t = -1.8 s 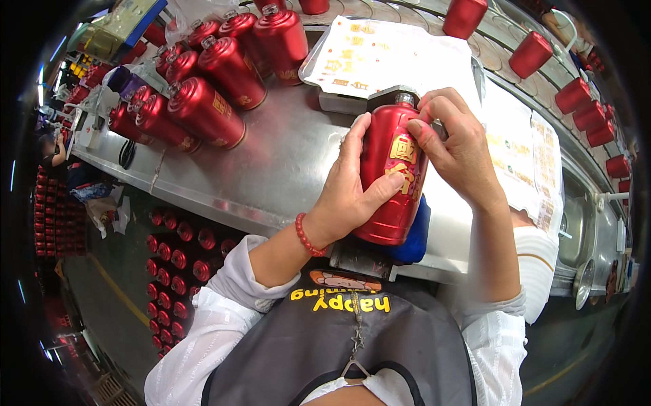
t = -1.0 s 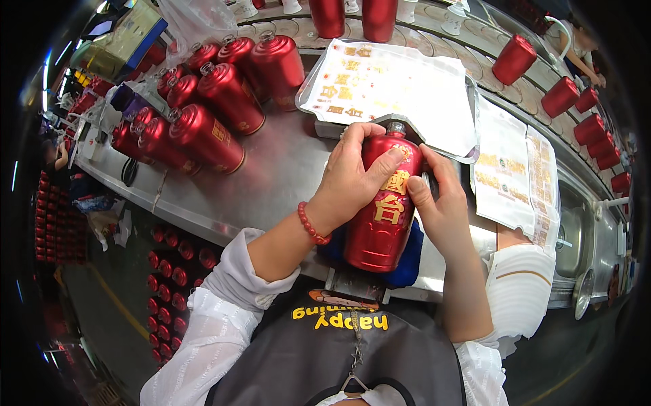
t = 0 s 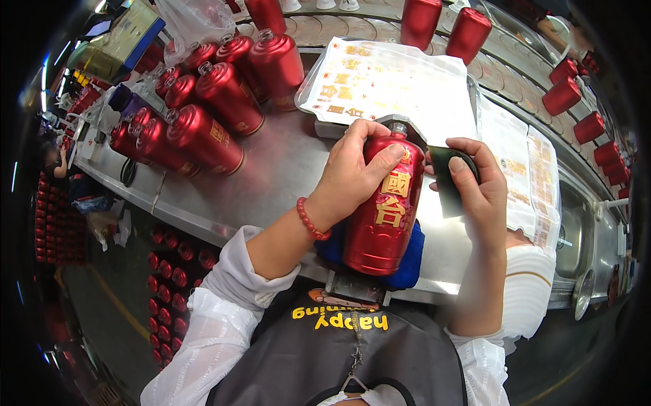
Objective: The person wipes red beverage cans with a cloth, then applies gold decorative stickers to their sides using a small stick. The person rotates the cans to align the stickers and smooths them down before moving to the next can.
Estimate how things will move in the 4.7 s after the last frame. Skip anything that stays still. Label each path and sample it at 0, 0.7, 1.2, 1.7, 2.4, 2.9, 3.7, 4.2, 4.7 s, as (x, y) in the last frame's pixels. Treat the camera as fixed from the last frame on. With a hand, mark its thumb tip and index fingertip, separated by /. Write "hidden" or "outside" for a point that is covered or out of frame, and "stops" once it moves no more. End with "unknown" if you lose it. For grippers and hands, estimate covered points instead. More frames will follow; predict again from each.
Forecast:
dark green plastic scraper: (451, 179) (445, 180) (443, 182) (441, 185) hidden hidden (427, 227) (427, 224) (464, 195)
left hand: (399, 151)/(385, 139) (396, 145)/(384, 132) (390, 143)/(385, 133) (396, 149)/(387, 133) (391, 148)/(387, 134) (386, 147)/(386, 133) (385, 206)/(363, 140) (389, 260)/(418, 207) (397, 198)/(421, 161)
right hand: (452, 161)/(445, 139) (446, 160)/(443, 153) (444, 168)/(441, 156) (442, 161)/(433, 156) (434, 191)/(416, 156) (432, 195)/(414, 158) (406, 241)/(417, 206) (425, 245)/(406, 217) (462, 185)/(469, 167)

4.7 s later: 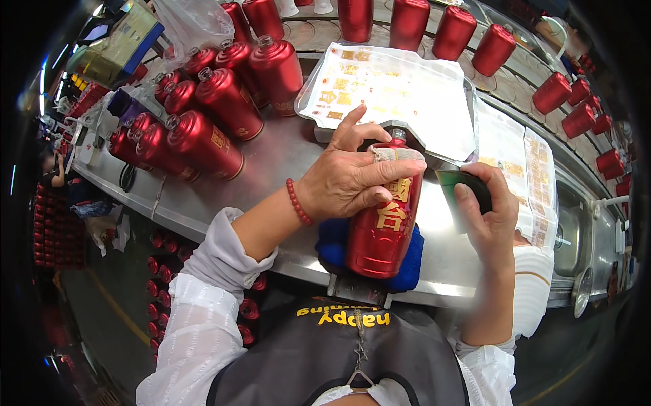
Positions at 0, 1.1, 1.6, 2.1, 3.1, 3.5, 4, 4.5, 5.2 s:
red bottle with gold characters: (386, 207) (387, 204) (386, 202) (387, 198) (367, 204) (366, 210) (373, 210) (386, 202) (386, 202)
dark green plastic scraper: (461, 197) (420, 222) (423, 216) (410, 175) hidden hidden hidden hidden hidden
gold dragon label with green emblem: hidden hidden hidden hidden (506, 161) (497, 146) (507, 137) (500, 158) (387, 239)
left hand: (396, 201)/(418, 165) (370, 275)/(393, 225) (388, 274)/(410, 242) (379, 264)/(356, 193) (366, 268)/(335, 199) (360, 264)/(335, 205) (366, 265)/(342, 203) (409, 209)/(412, 133) (357, 235)/(347, 238)
right hand: (459, 187)/(465, 170) (424, 204)/(420, 199) (427, 198)/(421, 195) (407, 179)/(408, 168) (519, 173)/(515, 165) (511, 134)/(523, 127) (524, 121)/(527, 119) (531, 153)/(544, 147) (431, 248)/(439, 256)

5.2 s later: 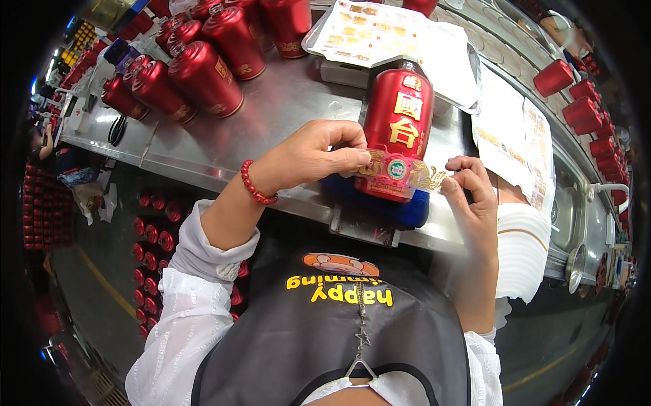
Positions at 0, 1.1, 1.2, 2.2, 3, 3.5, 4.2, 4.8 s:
dark green plastic scraper: hidden (452, 186) (451, 183) (436, 201) (429, 203) (424, 204) (430, 199) (427, 198)
left hand: (368, 158)/(357, 164) (369, 153)/(356, 155) (368, 152)/(356, 152) (379, 175)/(362, 115) (384, 175)/(363, 115) (375, 195)/(364, 134) (359, 189)/(374, 165) (380, 198)/(366, 142)
right hand: (442, 182)/(448, 193) (436, 177)/(438, 177) (439, 173)/(440, 170) (408, 218)/(403, 186) (420, 211)/(421, 180) (433, 191)/(435, 184) (438, 187)/(438, 179) (437, 183)/(435, 179)

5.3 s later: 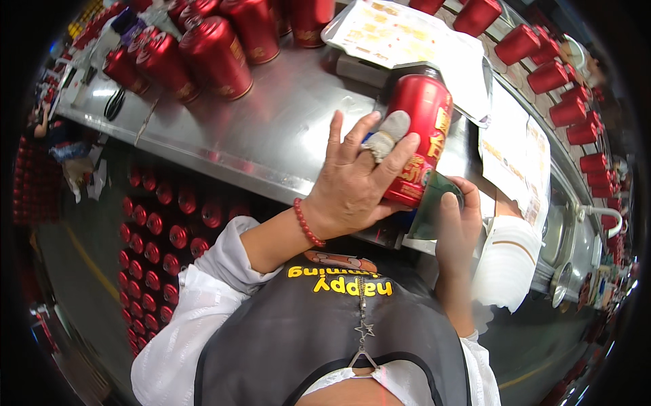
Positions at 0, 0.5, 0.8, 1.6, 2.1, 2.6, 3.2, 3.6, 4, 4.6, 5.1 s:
dark green plastic scraper: (433, 204) (438, 187) (436, 189) (432, 194) (451, 174) (450, 180) (440, 188) (441, 187) (440, 187) (424, 175) (419, 175)
gold dragon label with green emblem: (415, 170) (388, 165) (395, 167) (411, 171) (394, 165) (404, 167) (400, 164) (408, 167) (407, 167) (401, 162) (393, 158)
left hand: (403, 207)/(415, 138) (387, 207)/(373, 130) (394, 210)/(377, 125) (395, 210)/(405, 155) (386, 197)/(374, 124) (391, 199)/(379, 119) (394, 202)/(375, 117) (402, 172)/(377, 113) (396, 161)/(377, 112) (397, 204)/(388, 121) (388, 201)/(377, 124)
right hand: (448, 193)/(448, 177) (421, 204)/(421, 171) (439, 205)/(443, 173) (442, 183)/(441, 177) (438, 177)/(448, 169) (423, 197)/(435, 178) (450, 174)/(448, 171) (454, 178)/(453, 169) (450, 180)/(452, 163) (432, 159)/(438, 130) (423, 158)/(426, 131)

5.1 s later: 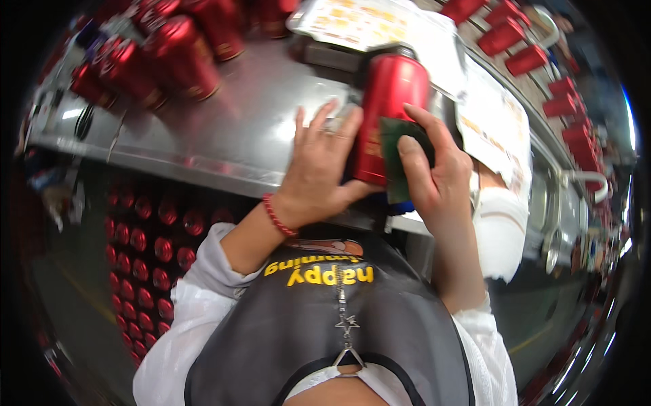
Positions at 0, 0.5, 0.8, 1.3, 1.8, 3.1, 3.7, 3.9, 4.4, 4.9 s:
red bottle with gold characters: (393, 117) (379, 116) (374, 115) (372, 112) (390, 118) stops
dark green plastic scraper: (403, 157) hidden hidden hidden hidden hidden (454, 184) (442, 175) (440, 167) hidden
gold dragon label with green emblem: (373, 143) (366, 140) (358, 136) (354, 134) (387, 148) stops
thin gold sticker strip: hidden (500, 214) (498, 214) (497, 217) (485, 219) (454, 221) (410, 206) (393, 205) (392, 193) (379, 184)
left hand: (372, 186)/(352, 110) (363, 182)/(344, 118) (355, 179)/(338, 121) (351, 175)/(332, 120) (380, 209)/(375, 156) (420, 231)/(423, 222) (396, 205)/(401, 163) (379, 190)/(372, 180) (381, 191)/(372, 180) (364, 178)/(353, 174)
right hand: (405, 140)/(405, 112) (504, 214)/(499, 198) (495, 224)/(493, 211) (491, 223)/(491, 211) (480, 229)/(476, 215) (456, 219)/(462, 220) (416, 212)/(423, 209) (407, 202)/(416, 199) (401, 192)/(412, 189) (396, 184)/(411, 185)

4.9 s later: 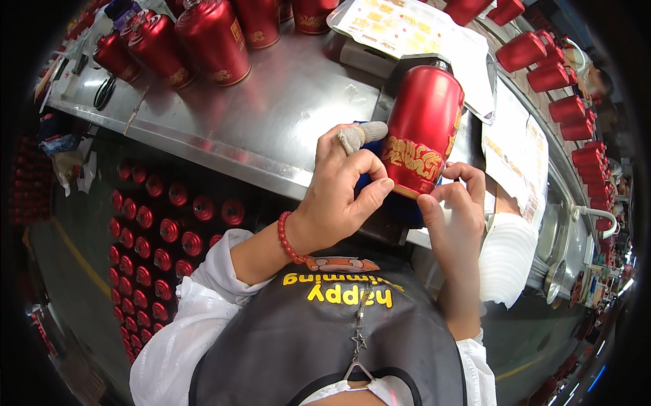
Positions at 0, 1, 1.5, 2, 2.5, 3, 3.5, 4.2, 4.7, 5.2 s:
thin gold sticker strip: (406, 192) (408, 187) (410, 187) (413, 188) (406, 189) (407, 190) (412, 193) (413, 192) (428, 201) (433, 204)
left hand: (388, 185)/(378, 179) (389, 177)/(379, 173) (390, 177)/(381, 172) (371, 203)/(396, 187) (382, 169)/(378, 134) (386, 164)/(380, 130) (396, 178)/(382, 133) (368, 184)/(378, 159) (391, 208)/(410, 209) (403, 213)/(423, 211)
right hand: (419, 197)/(433, 199) (422, 191)/(436, 197) (423, 191)/(437, 197) (420, 189)/(436, 196) (422, 197)/(437, 202) (425, 198)/(441, 204) (427, 199)/(443, 206) (435, 195)/(438, 206) (434, 203)/(440, 207) (433, 210)/(442, 209)

